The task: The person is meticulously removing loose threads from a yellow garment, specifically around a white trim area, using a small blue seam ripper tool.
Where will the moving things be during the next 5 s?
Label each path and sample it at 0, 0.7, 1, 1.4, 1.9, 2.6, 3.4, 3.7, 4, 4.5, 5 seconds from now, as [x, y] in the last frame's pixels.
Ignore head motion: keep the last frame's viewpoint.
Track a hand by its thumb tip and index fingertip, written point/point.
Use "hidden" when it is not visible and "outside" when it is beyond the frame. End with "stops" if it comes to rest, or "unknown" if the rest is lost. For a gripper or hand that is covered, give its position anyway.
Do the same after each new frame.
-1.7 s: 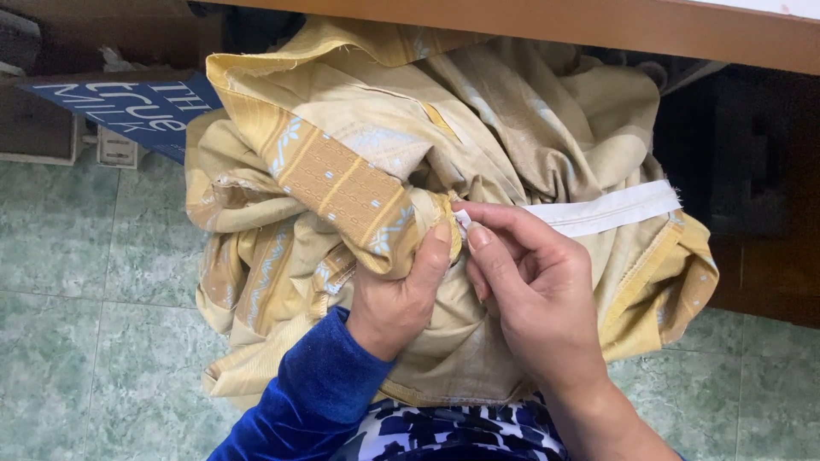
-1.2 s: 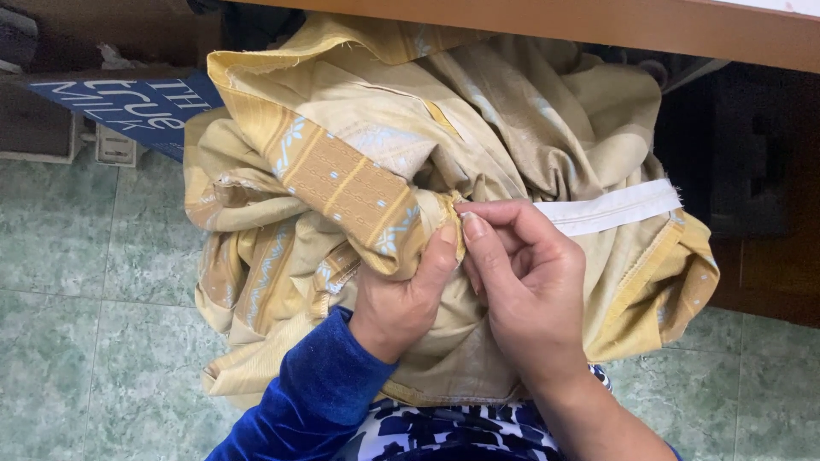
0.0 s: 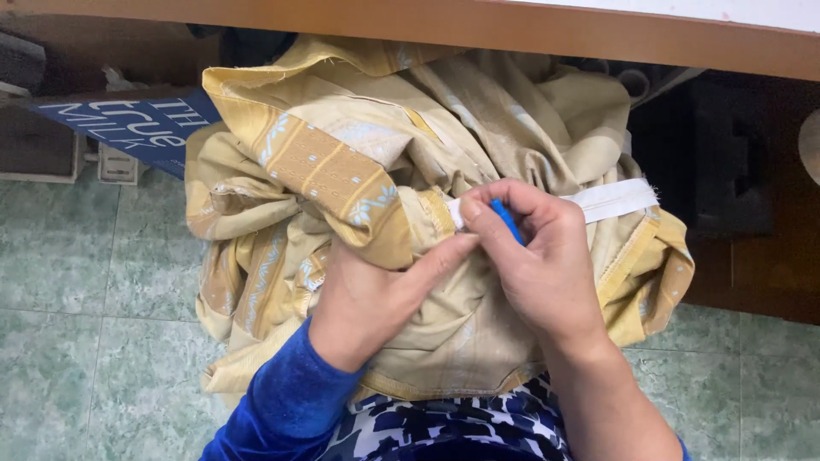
small blue seam ripper: [506, 220] [521, 238] [512, 240] [510, 240] [510, 252] [508, 269] hidden hidden hidden hidden hidden
left hand: [464, 243]/[459, 208] [419, 248]/[413, 255] [459, 247]/[449, 221] [451, 231]/[433, 216] [445, 201]/[443, 192] [438, 208]/[437, 197] [432, 214]/[431, 187] [431, 216]/[435, 193] [429, 214]/[434, 197] [428, 212]/[434, 193] [428, 215]/[430, 191]
right hand: [466, 204]/[460, 216] [473, 223]/[478, 235] [466, 225]/[471, 236] [465, 226]/[470, 235] [488, 229]/[471, 193] [467, 227]/[452, 188] [465, 228]/[449, 193] [462, 226]/[447, 197] stops

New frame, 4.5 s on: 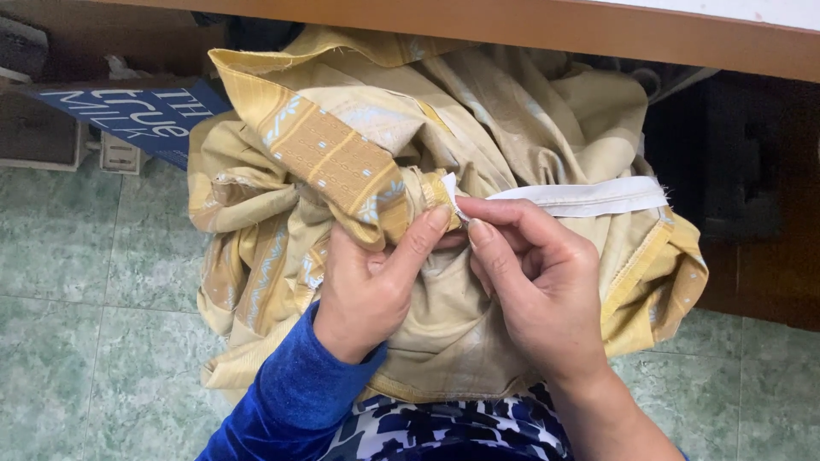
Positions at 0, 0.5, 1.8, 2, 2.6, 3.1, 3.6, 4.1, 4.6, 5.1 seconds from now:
small blue seam ripper: hidden hidden hidden hidden hidden [487, 254] [488, 250] [488, 245] [497, 240] [506, 235]
left hand: [440, 216]/[445, 196] [440, 218]/[441, 193] [444, 216]/[426, 254] [446, 218]/[421, 261] [450, 233]/[456, 205] [450, 235]/[458, 226] [444, 225]/[457, 222] [448, 227]/[457, 220] [444, 211]/[455, 217] [438, 215]/[455, 235]
right hand: [473, 229]/[456, 205] [473, 229]/[456, 205] [474, 230]/[462, 212] [473, 227]/[463, 213] [471, 224]/[466, 225] [477, 217]/[473, 239] [469, 225]/[453, 208] [473, 205]/[472, 228] [460, 214]/[442, 188] [471, 214]/[454, 210]

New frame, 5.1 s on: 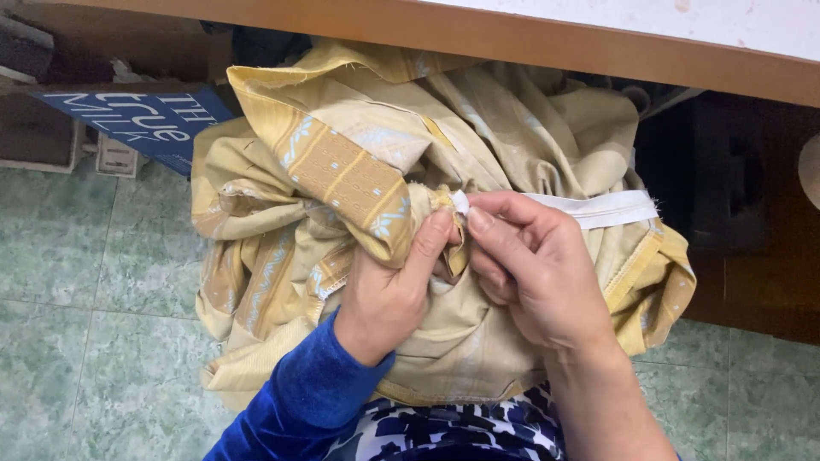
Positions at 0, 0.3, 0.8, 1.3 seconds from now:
left hand: [443, 219]/[457, 239] [446, 218]/[442, 252] [443, 206]/[447, 235] [442, 210]/[450, 239]
right hand: [473, 219]/[458, 214] [463, 226]/[471, 221] [468, 237]/[452, 196] [469, 228]/[453, 204]

